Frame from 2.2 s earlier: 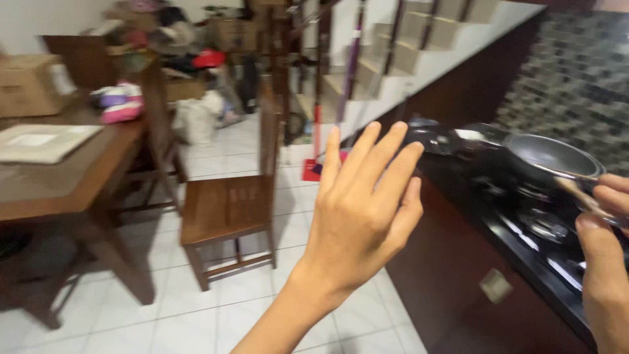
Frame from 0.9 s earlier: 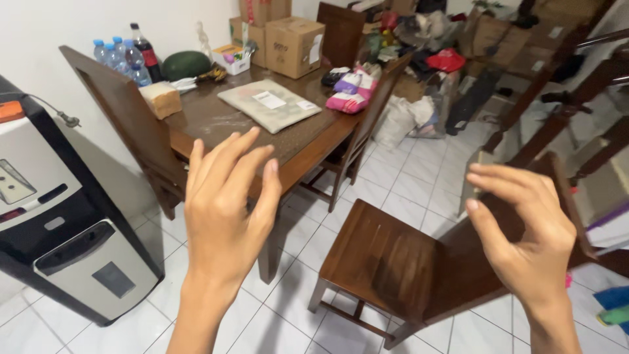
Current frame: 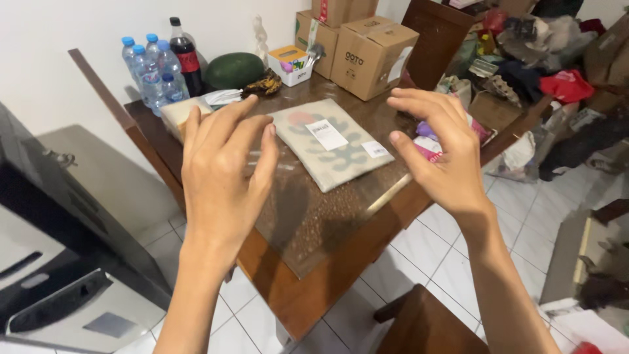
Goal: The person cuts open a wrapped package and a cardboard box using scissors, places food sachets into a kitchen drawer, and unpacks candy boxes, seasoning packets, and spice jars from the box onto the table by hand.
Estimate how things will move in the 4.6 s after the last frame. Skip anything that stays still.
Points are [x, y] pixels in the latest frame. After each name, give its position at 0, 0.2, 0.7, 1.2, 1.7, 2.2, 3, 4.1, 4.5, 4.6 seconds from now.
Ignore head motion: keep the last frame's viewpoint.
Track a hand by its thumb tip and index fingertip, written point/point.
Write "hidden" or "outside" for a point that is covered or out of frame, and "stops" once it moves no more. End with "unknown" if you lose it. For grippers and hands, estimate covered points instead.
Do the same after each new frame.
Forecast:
flat bubble-wrapped package with leaf print: [329, 142] [329, 142] [329, 142] [329, 142] [329, 142] [329, 142] [329, 142] [320, 155] [309, 164] [306, 168]
blue-handled scissors: hidden hidden hidden hidden [291, 69] [291, 69] [332, 88] [372, 149] [361, 156] [358, 157]
left hand: [267, 135]/[265, 124] [257, 98]/[255, 91] [260, 72]/[256, 66] [286, 84]/[282, 80] [283, 118]/[279, 118] [283, 135]/[276, 129] [299, 161]/[287, 156] [310, 187]/[301, 193] [300, 203]/[292, 209] [299, 209]/[290, 216]
right hand: [395, 139]/[395, 107] [365, 103]/[362, 77] [333, 51]/[328, 32] [338, 48]/[334, 35] [313, 61]/[308, 55] [288, 70]/[284, 66] [338, 87]/[341, 86] [369, 157]/[373, 155] [360, 163]/[364, 159] [358, 163]/[361, 159]

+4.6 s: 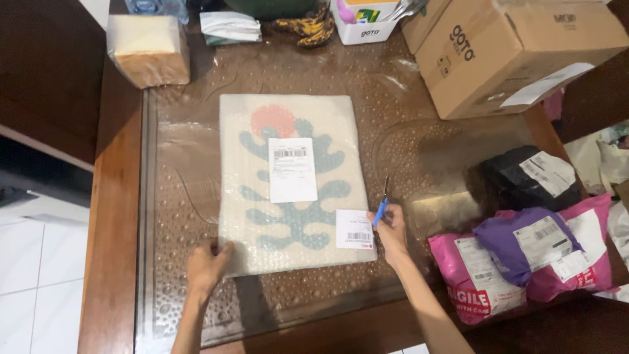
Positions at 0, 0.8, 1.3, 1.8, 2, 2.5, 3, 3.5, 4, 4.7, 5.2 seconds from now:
flat bubble-wrapped package with leaf print: [293, 181] [277, 188] [275, 183] [233, 142] [267, 125] [288, 188] [275, 196] [280, 178] [288, 180] [289, 171] [292, 176]
blue-handled scissors: [381, 205] [383, 241] [372, 240] [345, 211] [388, 173] [408, 218] [385, 215] [373, 191] [356, 271] [314, 327] [359, 271]
left hand: [231, 245]/[222, 243] [231, 264]/[206, 269] [227, 246]/[213, 234] [175, 184]/[160, 158] [194, 194]/[189, 144] [234, 279]/[260, 240] [243, 303]/[235, 265] [291, 287]/[277, 262] [297, 292]/[305, 263] [289, 288]/[299, 280] [229, 227]/[220, 201]
right hand: [370, 216]/[381, 211] [373, 252]/[382, 247] [363, 250]/[372, 244] [332, 223]/[334, 219] [355, 166]/[344, 168] [378, 208]/[380, 200] [363, 224]/[378, 220] [362, 196]/[370, 189] [340, 284]/[355, 271] [302, 338]/outside [339, 274]/[348, 274]

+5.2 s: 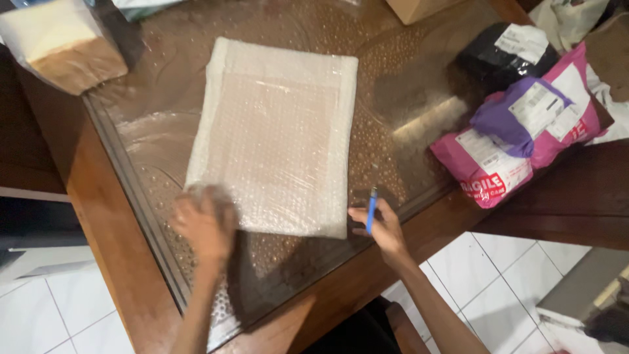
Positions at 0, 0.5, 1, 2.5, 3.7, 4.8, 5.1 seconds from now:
flat bubble-wrapped package with leaf print: [275, 138] [283, 136] [281, 123] [280, 126] [292, 129] [271, 113] [267, 109]
blue-handled scissors: [372, 206] [384, 158] [378, 151] [303, 257] [422, 120] [285, 223] [263, 222]
left hand: [232, 208]/[212, 186] [261, 243]/[236, 214] [276, 237]/[263, 223] [272, 238]/[267, 234] [173, 115]/[161, 109] [201, 206]/[193, 203] [204, 210]/[192, 194]
right hand: [355, 215]/[363, 213] [367, 168]/[378, 162] [365, 163]/[379, 155] [300, 261]/[309, 282] [403, 128]/[413, 127] [285, 238]/[295, 241] [262, 236]/[280, 244]

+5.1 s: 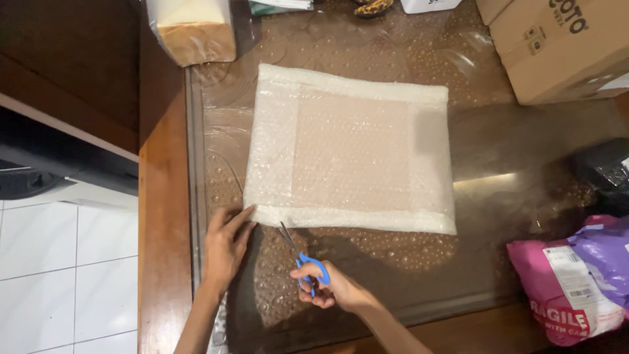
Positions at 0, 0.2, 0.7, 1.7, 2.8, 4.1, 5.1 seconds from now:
flat bubble-wrapped package with leaf print: [351, 149] [353, 151] [348, 152] [340, 154] [345, 150] [356, 165] [364, 155]
blue-handled scissors: [302, 259] [299, 251] [299, 254] [299, 235] [286, 225] [342, 277] [354, 240]
left hand: [252, 225]/[248, 205] [249, 226]/[254, 212] [250, 224]/[248, 217] [245, 224]/[249, 218] [228, 225]/[244, 210] [282, 249]/[279, 229] [262, 235]/[280, 219]
right hand: [297, 274]/[310, 288] [294, 266]/[304, 283] [292, 270]/[311, 281] [302, 252]/[326, 239] [293, 242]/[310, 218] [340, 297]/[362, 281] [360, 235]/[376, 218]

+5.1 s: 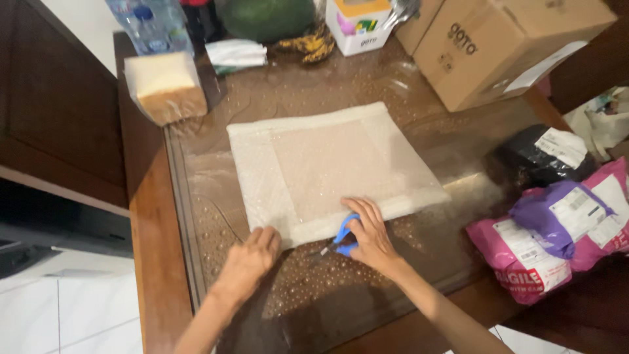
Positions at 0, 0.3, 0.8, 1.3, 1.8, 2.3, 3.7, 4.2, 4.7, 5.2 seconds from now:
flat bubble-wrapped package with leaf print: [329, 172] [352, 122] [326, 164] [282, 199] [254, 193] [255, 175] [534, 176] [521, 170] [536, 151] [536, 151]
blue-handled scissors: [337, 243] [375, 150] [442, 110] [386, 165] [387, 172] [377, 170] stops
left hand: [259, 259]/[272, 240] [211, 125]/[193, 97] [247, 183]/[259, 183] [216, 217]/[224, 216] [199, 212]/[203, 216] [208, 181]/[211, 187] [432, 154]/[424, 148] [435, 147]/[430, 135] [457, 107]/[445, 98] [517, 18]/outside
right hand: [342, 239]/[351, 220] [368, 141]/[380, 121] [405, 119]/[423, 115] [373, 169]/[378, 177] [385, 184]/[396, 182] [334, 189]/[321, 192] [616, 181]/[602, 184] [581, 191]/[576, 196] [584, 152]/[603, 144] [477, 104]/[460, 104]

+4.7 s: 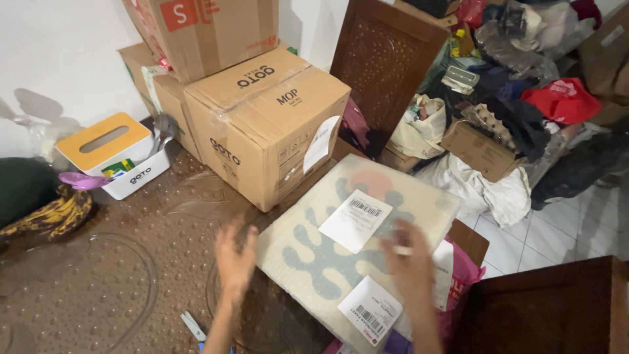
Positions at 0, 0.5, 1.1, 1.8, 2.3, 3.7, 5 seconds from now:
blue-handled scissors: [200, 336] [200, 336] [200, 336] [200, 336] [200, 336] [200, 336] outside
brown cardboard GOTO mop box: [269, 124] [269, 124] [272, 111] [274, 108] [244, 123] outside outside
left hand: [252, 229]/[239, 217] [225, 164]/[215, 147] [214, 79]/[169, 63] [216, 82]/[177, 76] [169, 105]/[137, 100] outside outside
right hand: [380, 243]/[394, 223] [243, 256]/[233, 253] [342, 66]/[351, 64] [340, 69]/[339, 74] [316, 73]/[312, 78] outside/[162, 326] outside

